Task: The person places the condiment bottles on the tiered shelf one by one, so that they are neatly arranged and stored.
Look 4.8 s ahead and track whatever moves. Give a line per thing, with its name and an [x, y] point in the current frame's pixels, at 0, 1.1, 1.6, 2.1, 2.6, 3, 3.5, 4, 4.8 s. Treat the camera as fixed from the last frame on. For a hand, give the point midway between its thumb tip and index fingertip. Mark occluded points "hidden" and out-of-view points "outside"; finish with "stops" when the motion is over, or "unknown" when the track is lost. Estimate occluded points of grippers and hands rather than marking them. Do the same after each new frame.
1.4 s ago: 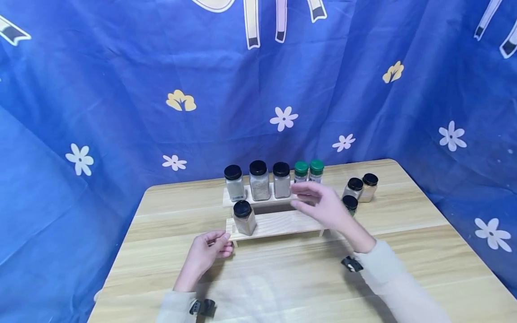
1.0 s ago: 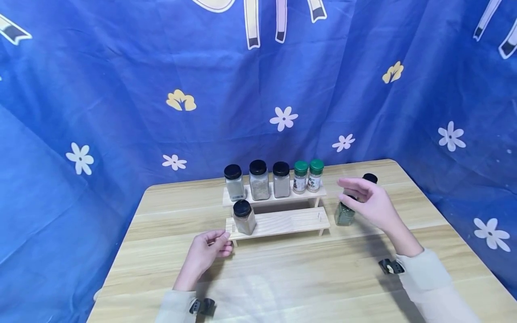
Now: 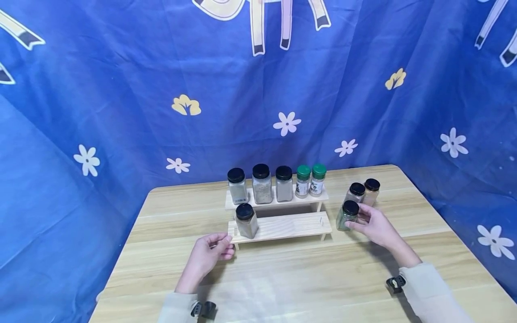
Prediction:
black-lidded jar of green herbs: [347, 215] [337, 187] [298, 198] [275, 213] [271, 217] stops
right hand: [335, 215] [324, 189] [284, 199] [260, 213] [257, 217] [257, 216] [271, 210] [325, 188] [361, 187]

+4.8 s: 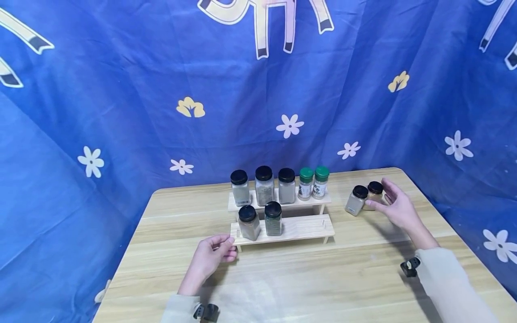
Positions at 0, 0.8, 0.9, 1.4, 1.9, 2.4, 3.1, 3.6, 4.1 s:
black-lidded jar of orange-tan powder: [374, 194] [373, 197] [373, 198] [377, 199] [374, 183] [329, 199] [296, 216] stops
right hand: [364, 190] [361, 194] [362, 195] [368, 194] [365, 178] [321, 194] [285, 212] [283, 213] [306, 201]

